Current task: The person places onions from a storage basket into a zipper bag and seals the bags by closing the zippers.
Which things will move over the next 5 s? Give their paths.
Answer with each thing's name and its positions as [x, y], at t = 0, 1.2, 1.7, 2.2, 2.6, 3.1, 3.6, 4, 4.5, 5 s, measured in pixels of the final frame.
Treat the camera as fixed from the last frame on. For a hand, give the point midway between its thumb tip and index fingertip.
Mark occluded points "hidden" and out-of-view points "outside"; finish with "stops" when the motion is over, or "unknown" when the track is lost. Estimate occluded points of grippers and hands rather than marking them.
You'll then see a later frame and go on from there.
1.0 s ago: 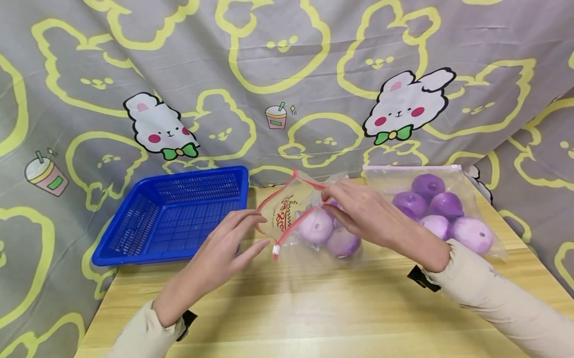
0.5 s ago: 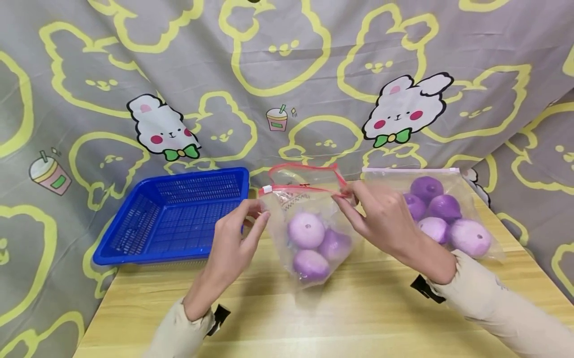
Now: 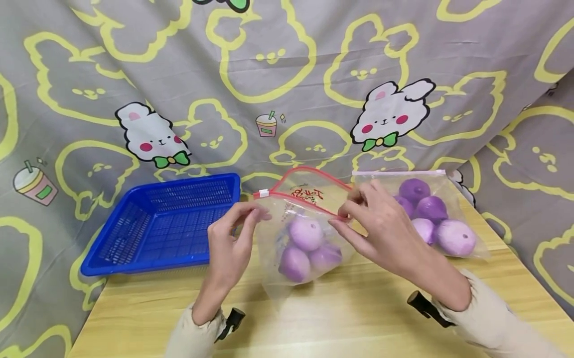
clear red-zipper bag of onions: [303, 233] [282, 224] [281, 228] [306, 223] [311, 230] [311, 237] [307, 249] stops
left hand: [260, 210] [222, 182] [217, 184] [232, 190] [241, 196] [257, 203] [259, 206] stops
right hand: [335, 221] [345, 219] [361, 217] [377, 193] [381, 191] [348, 190] [266, 203] [274, 205] [275, 207] [281, 209]

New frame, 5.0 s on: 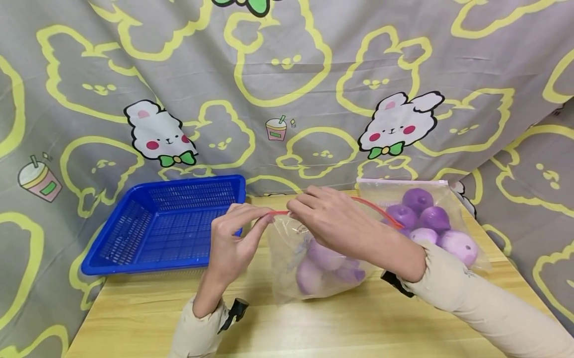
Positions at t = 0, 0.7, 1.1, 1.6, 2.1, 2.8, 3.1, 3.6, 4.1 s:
left hand: [273, 216] [264, 214] [263, 213] [261, 211] [258, 209] [256, 208] [253, 207] [251, 206] unknown
right hand: [295, 216] [306, 214] [320, 213] [335, 213] [351, 214] [371, 216] [378, 216] [389, 220] unknown

